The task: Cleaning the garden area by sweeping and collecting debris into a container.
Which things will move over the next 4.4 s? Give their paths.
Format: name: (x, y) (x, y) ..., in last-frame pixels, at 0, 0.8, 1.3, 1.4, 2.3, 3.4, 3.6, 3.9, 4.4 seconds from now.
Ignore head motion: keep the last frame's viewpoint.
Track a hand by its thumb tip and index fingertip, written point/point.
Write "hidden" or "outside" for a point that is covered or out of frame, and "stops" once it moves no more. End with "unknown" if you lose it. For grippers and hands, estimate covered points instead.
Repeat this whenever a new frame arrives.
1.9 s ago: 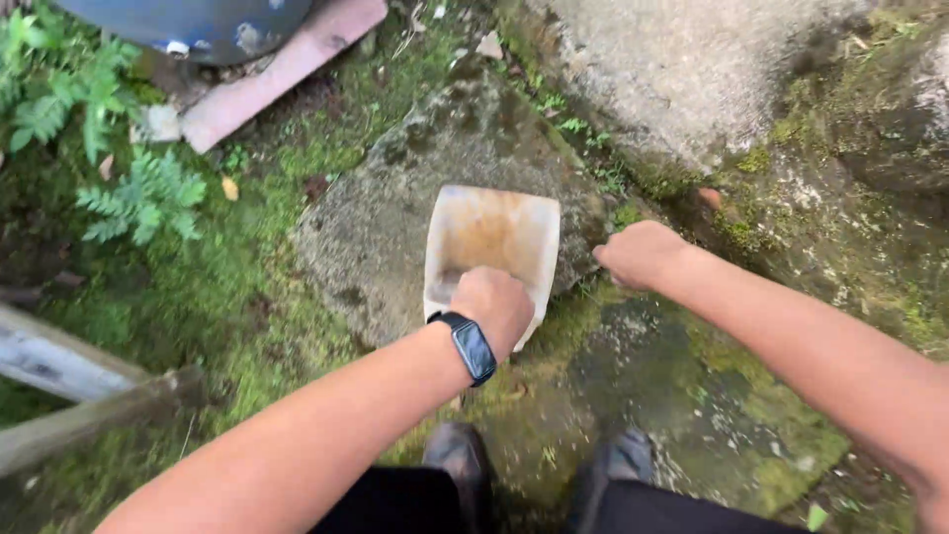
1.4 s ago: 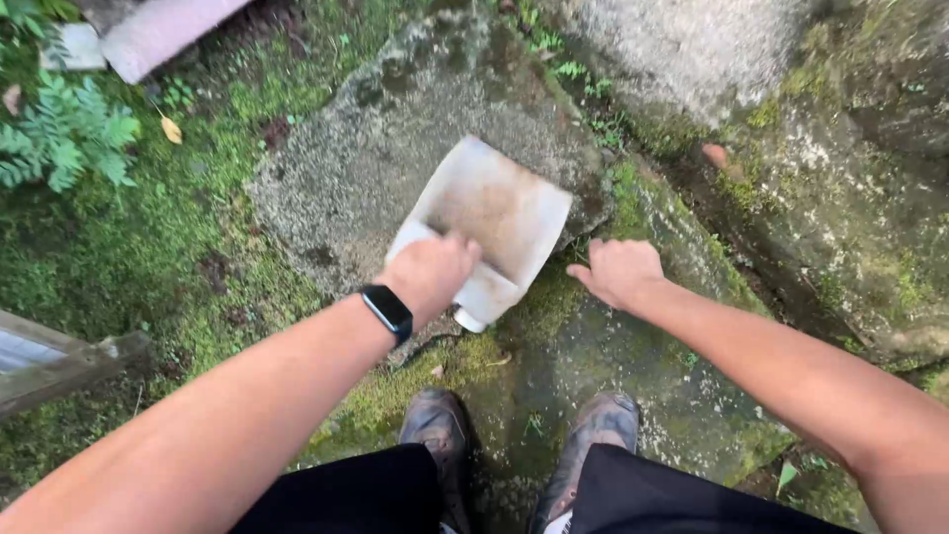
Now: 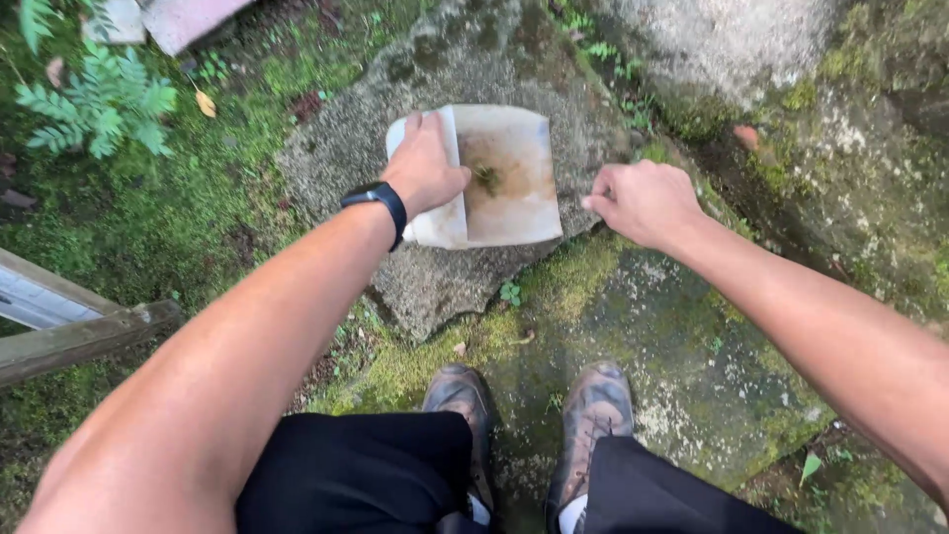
white cut plastic jug scoop: (477, 177) (473, 150) (471, 182) (475, 177) (451, 157) (457, 155) (463, 152) (467, 157) (477, 158)
small bright green leafy weed: (510, 294) (510, 294) (510, 294) (510, 294) (519, 282) (492, 198) (520, 187) stops
left hand: (459, 170)/(436, 122) (460, 161)/(421, 105) (457, 202)/(441, 98) (458, 208)/(444, 103) (463, 189)/(442, 138) (463, 190)/(443, 139) (464, 186)/(447, 137) (464, 187)/(449, 136) (470, 192)/(452, 141)
right hand: (584, 204)/(604, 201) (577, 236)/(595, 240) (556, 167)/(563, 164) (539, 169)/(548, 141) (492, 286)/(514, 274) (478, 187)/(492, 169) (501, 281)/(515, 275) (527, 298)/(522, 293) (519, 250)/(518, 248)

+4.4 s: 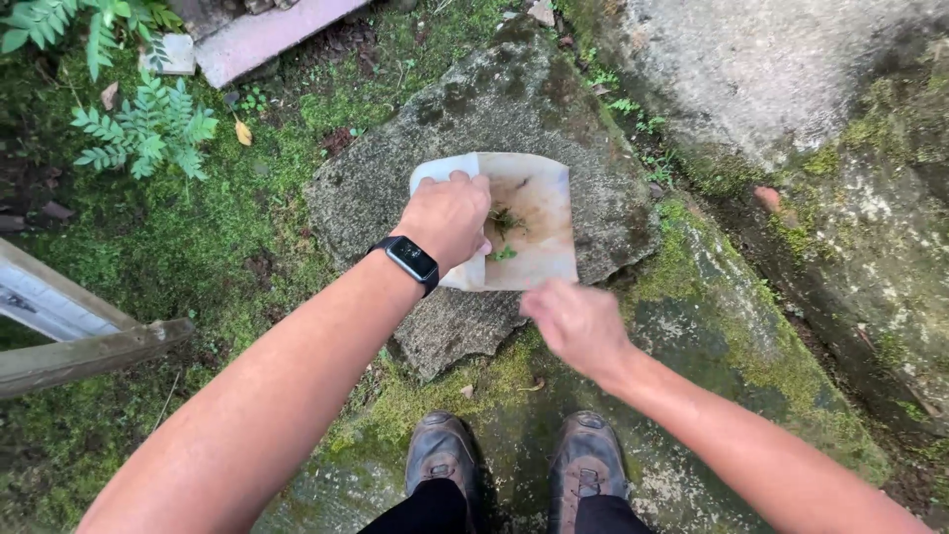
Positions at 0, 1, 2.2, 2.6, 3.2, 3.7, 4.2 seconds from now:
white cut plastic jug scoop: (495, 221) (543, 210) (558, 160) (548, 163) (557, 171) (548, 154) (546, 147)
left hand: (484, 248)/(470, 200) (514, 241)/(507, 178) (534, 196)/(531, 93) (539, 200)/(536, 94) (554, 231)/(543, 106) (557, 213)/(527, 87) (558, 208)/(529, 85)
right hand: (530, 308)/(529, 305) (589, 225)/(595, 209) (661, 164)/(658, 165) (673, 164)/(672, 160) (646, 166)/(644, 157) (664, 126)/(648, 119) (642, 125)/(641, 126)

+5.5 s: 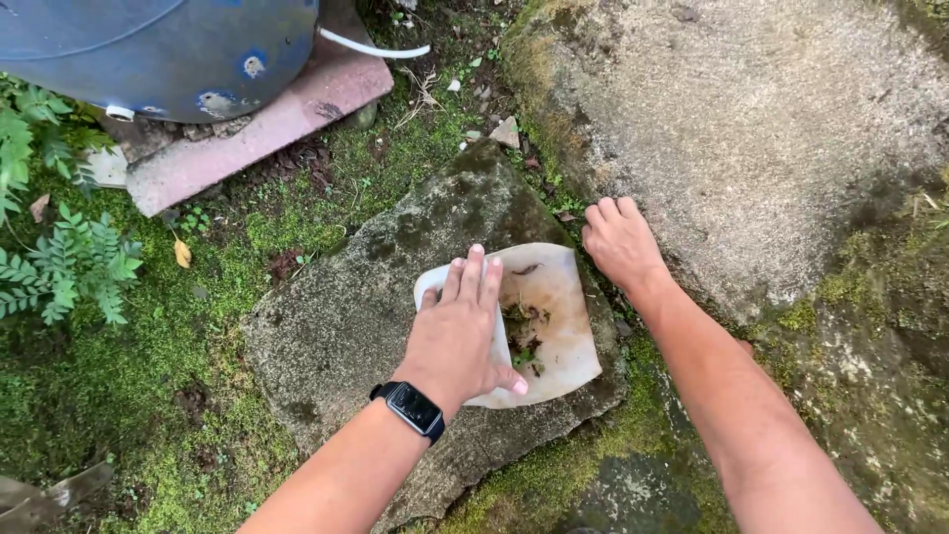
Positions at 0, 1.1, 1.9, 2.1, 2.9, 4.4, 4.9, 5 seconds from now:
right hand: (593, 234)/(601, 239) (629, 317)/(636, 305) (597, 341)/(585, 318) (640, 316)/(634, 301) (635, 295)/(625, 288) (630, 289)/(624, 287) (537, 426)/(509, 388) (510, 436)/(510, 392)

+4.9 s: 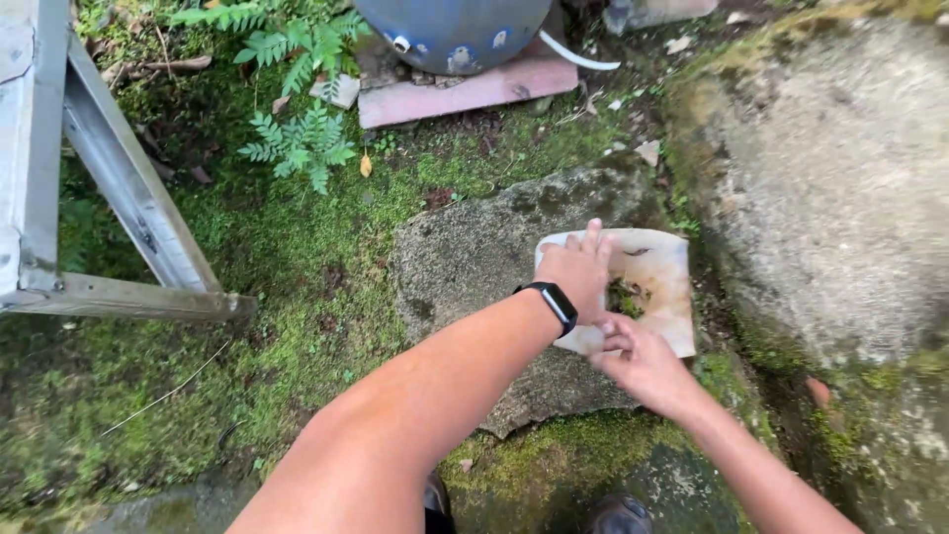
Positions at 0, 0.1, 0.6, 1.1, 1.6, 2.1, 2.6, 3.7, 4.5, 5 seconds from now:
white cut plastic jug scoop: (620, 292) (615, 292) (581, 340) (498, 222) (486, 187) (492, 179) stops
left hand: (611, 331)/(607, 233) (596, 327)/(600, 237) (577, 319)/(547, 258) (485, 232)/(465, 184) (485, 215)/(473, 161) (527, 199)/(470, 134) (537, 211)/(473, 136) (507, 246)/(470, 135) stops
right hand: (609, 360)/(592, 327) (584, 359)/(592, 330) (580, 397)/(587, 378) (494, 279)/(510, 263) (486, 233)/(484, 225) (623, 140)/(623, 139) (599, 143)/(605, 149) (582, 138)/(590, 146) (571, 130)/(570, 135) (552, 168)/(547, 164)

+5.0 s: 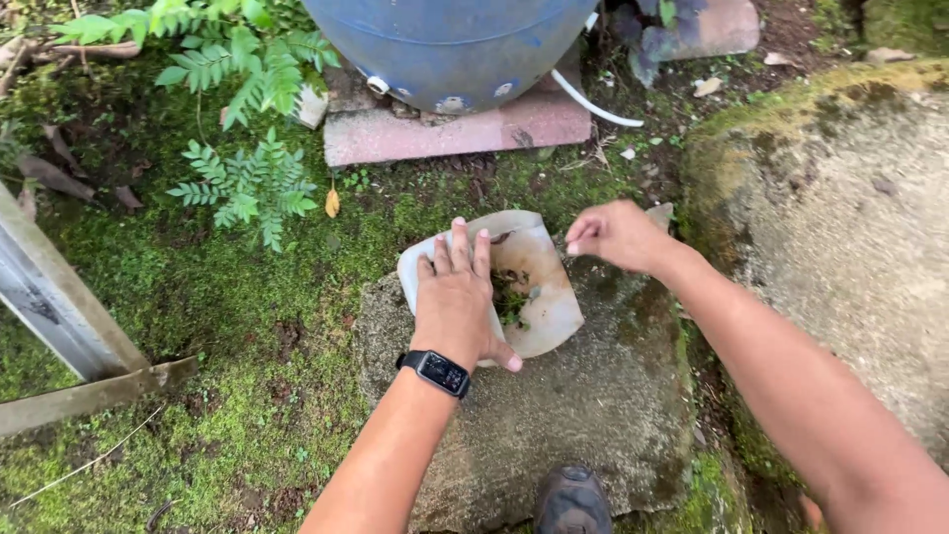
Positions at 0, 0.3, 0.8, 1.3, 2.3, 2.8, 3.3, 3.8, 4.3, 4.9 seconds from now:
right hand: (565, 259)/(560, 251) (606, 211)/(604, 208) (596, 205)/(587, 202) (541, 260)/(544, 262) (479, 511)/(533, 465) (563, 198)/(587, 217) (598, 190)/(597, 187) (577, 196)/(577, 190) (593, 195)/(586, 200) (591, 195)/(587, 197)

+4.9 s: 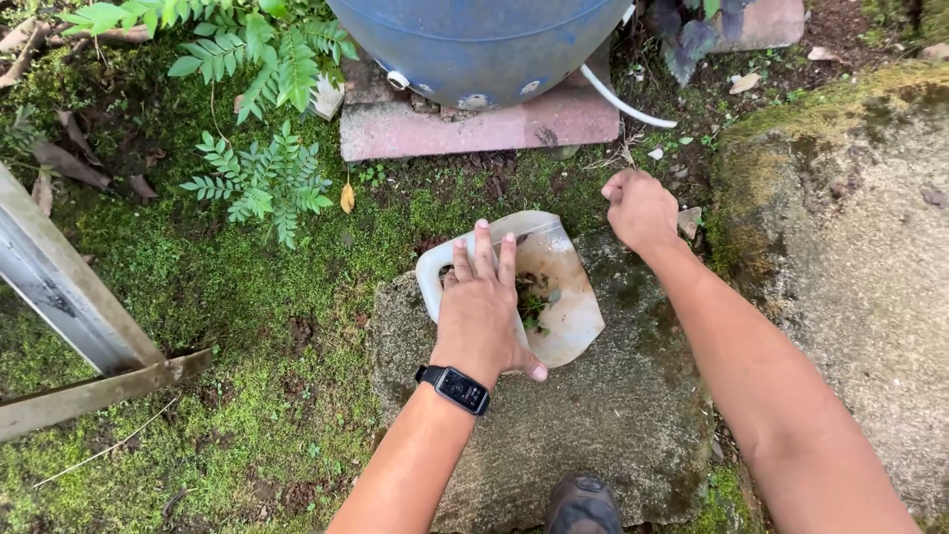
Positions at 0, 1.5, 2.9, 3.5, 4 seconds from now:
white cut plastic jug scoop: (517, 289) (499, 367) (410, 431) (424, 411) (380, 433)
left hand: (535, 387)/(501, 232) (465, 382)/(462, 308) (343, 437)/(361, 399) (375, 413)/(386, 399) (355, 452)/(329, 415)
right hand: (616, 196)/(612, 197) (478, 448)/(505, 433) (463, 499)/(483, 476) (467, 493)/(482, 448) (554, 353)/(563, 343)

